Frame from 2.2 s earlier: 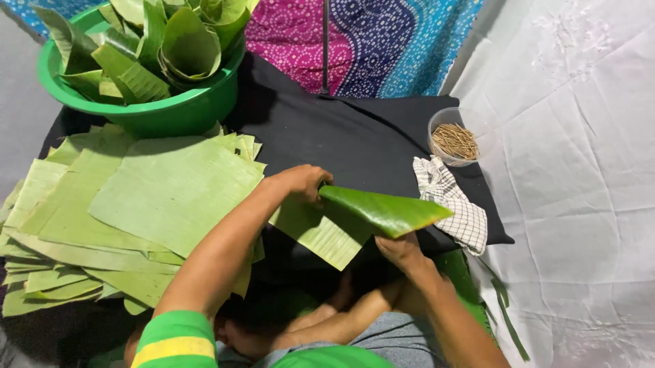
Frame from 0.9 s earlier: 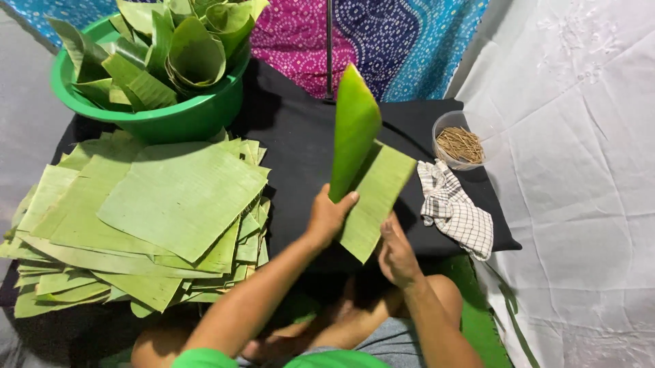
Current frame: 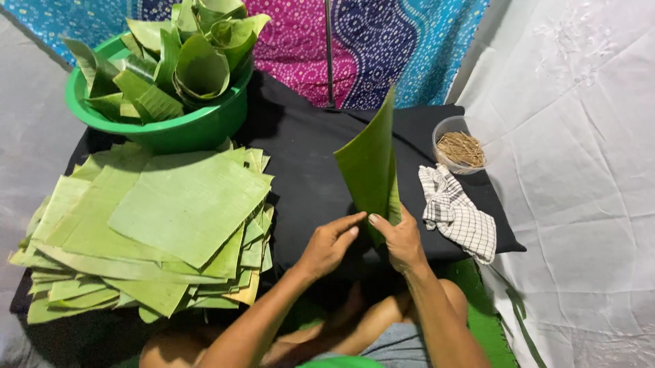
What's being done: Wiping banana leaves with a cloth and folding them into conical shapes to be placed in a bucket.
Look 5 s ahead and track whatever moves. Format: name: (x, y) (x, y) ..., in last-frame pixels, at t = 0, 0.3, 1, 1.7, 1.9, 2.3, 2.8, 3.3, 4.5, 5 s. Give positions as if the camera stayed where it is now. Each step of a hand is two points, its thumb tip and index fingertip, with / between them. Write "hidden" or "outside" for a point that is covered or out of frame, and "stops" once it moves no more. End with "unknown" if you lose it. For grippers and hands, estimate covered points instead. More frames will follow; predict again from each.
banana leaf rolled into a cone: (376, 179) (366, 181) (329, 211) (328, 218) (328, 220) (329, 215) (323, 220) (324, 211) (328, 210) (323, 199)
left hand: (355, 234)/(364, 215) (346, 202)/(325, 170) (334, 233)/(323, 232) (330, 200)/(327, 206) (328, 198)/(325, 206) (335, 220)/(331, 211) (325, 205)/(323, 205) (333, 222)/(328, 211) (344, 225)/(335, 214) (335, 219)/(331, 205)
right hand: (367, 219)/(374, 200) (363, 228)/(366, 209) (369, 230)/(370, 195) (365, 226)/(349, 214) (360, 227)/(346, 216) (362, 228)/(349, 214) (339, 240)/(345, 213) (351, 229)/(354, 215) (358, 232)/(348, 222) (360, 230)/(360, 219)

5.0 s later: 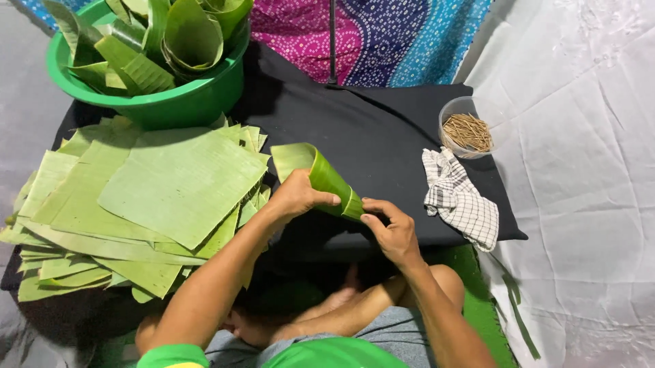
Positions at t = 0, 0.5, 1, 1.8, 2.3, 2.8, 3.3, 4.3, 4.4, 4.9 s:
banana leaf rolled into a cone: (325, 184) (333, 162) (332, 159) (341, 154) (328, 145) (349, 145) (336, 162) (329, 156) (335, 157) (322, 158)
left hand: (337, 205)/(333, 190) (353, 188)/(343, 158) (346, 169)/(346, 170) (348, 188)/(344, 174) (336, 167)/(333, 160) (360, 194)/(350, 176) (365, 188)/(342, 164) (356, 179)/(338, 162) (363, 194)/(338, 168) (328, 170)/(315, 156)
right hand: (363, 216)/(364, 205) (358, 217)/(363, 212) (349, 212)/(364, 193) (358, 207)/(368, 187) (368, 209)/(370, 198) (359, 210)/(375, 184) (356, 236)/(360, 197) (351, 216)/(352, 193) (354, 214)/(356, 191) (409, 202)/(413, 188)

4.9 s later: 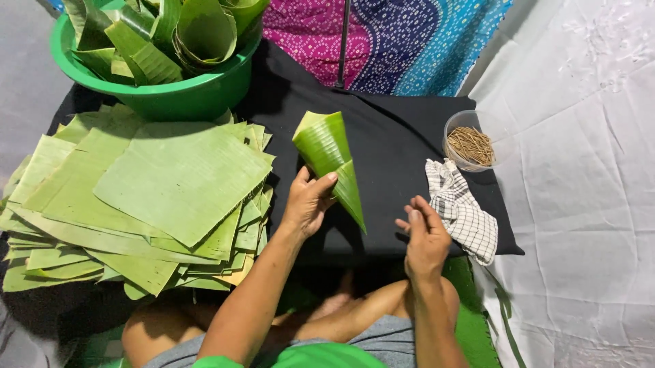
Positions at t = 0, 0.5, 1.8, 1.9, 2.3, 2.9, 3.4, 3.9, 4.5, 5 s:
banana leaf rolled into a cone: (331, 162) (394, 165) (401, 156) (399, 157) (397, 162) stops
left hand: (337, 174)/(323, 159) (407, 187)/(371, 168) (414, 176)/(388, 162) (412, 176)/(386, 162) (410, 182)/(385, 168) stops
right hand: (415, 212)/(420, 198) (424, 200)/(425, 195) (470, 160)/(467, 158) (473, 156)/(470, 150) (464, 153)/(460, 149) (468, 155)/(465, 151) (475, 155)/(472, 151) (466, 163)/(466, 163) (473, 171)/(474, 168) (468, 173)/(466, 168)

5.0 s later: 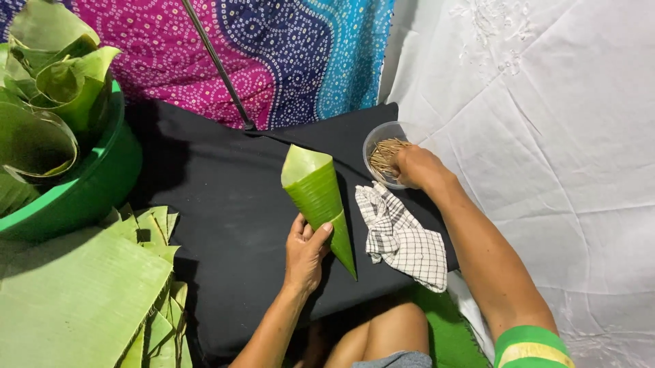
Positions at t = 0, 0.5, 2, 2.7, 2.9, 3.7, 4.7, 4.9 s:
banana leaf rolled into a cone: (317, 198) (318, 199) (304, 196) (237, 251) (233, 255) (227, 251) (231, 256) (244, 258)
small wooden toothpick: hidden hidden (377, 184) hidden hidden (262, 313) (258, 326) (261, 327)
left hand: (332, 224)/(310, 206) (331, 225)/(311, 207) (318, 221)/(296, 202) (255, 294)/(236, 259) (257, 306)/(228, 265) (234, 320)/(218, 277) (248, 331)/(226, 292) (254, 337)/(233, 296)
right hand: (402, 181)/(399, 176) (398, 181)/(398, 173) (383, 184)/(381, 172) (271, 302)/(265, 297) (270, 303)/(267, 296) (272, 327)/(266, 315) (270, 336)/(263, 327) (274, 339)/(267, 340)

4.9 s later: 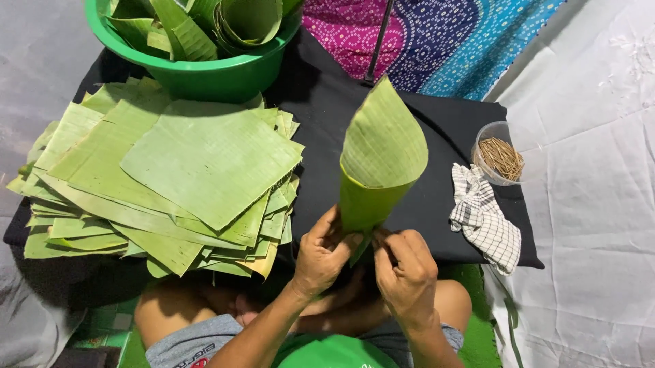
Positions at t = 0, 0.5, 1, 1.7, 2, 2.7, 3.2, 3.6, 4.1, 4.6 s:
banana leaf rolled into a cone: (377, 174) (372, 183) (376, 190) (380, 198) (382, 198) (376, 188) (400, 227) (401, 269) (399, 277) (385, 285)
left hand: (356, 242)/(350, 203) (351, 239)/(350, 203) (353, 238)/(358, 211) (354, 240)/(363, 219) (356, 243)/(364, 221) (357, 254)/(358, 211) (353, 262)/(354, 213) (351, 266)/(356, 226) (346, 271)/(360, 236) (353, 271)/(354, 258)
right hand: (382, 246)/(380, 243) (380, 249)/(377, 238) (385, 251)/(377, 244) (385, 256)/(380, 249) (383, 257)/(380, 249) (380, 252)/(395, 224) (383, 261)/(384, 235) (395, 258)/(390, 232) (399, 267)/(393, 233) (385, 274)/(393, 250)

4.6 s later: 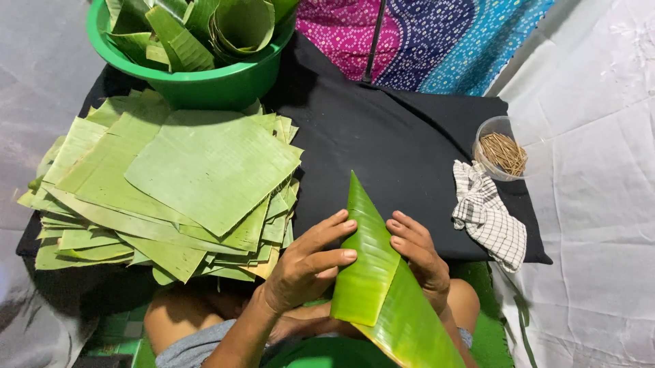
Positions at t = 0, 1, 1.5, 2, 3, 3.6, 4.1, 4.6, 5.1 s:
banana leaf rolled into a cone: (384, 281) (368, 197) (366, 216) (394, 253) (361, 254) (375, 179) (325, 42) outside outside
left hand: (352, 268)/(351, 255) (343, 242)/(341, 204) (342, 250)/(344, 216) (339, 250)/(348, 219) (341, 268)/(325, 223) (328, 233)/(305, 178) (245, 110)/(230, 43) (128, 33)/outside (161, 28)/outside
right hand: (384, 270)/(390, 246) (382, 246)/(378, 220) (378, 251)/(384, 230) (388, 244)/(381, 221) (364, 264)/(370, 219) (352, 221)/(363, 203) (289, 122)/(301, 74) (154, 35)/(148, 7) (178, 23)/outside

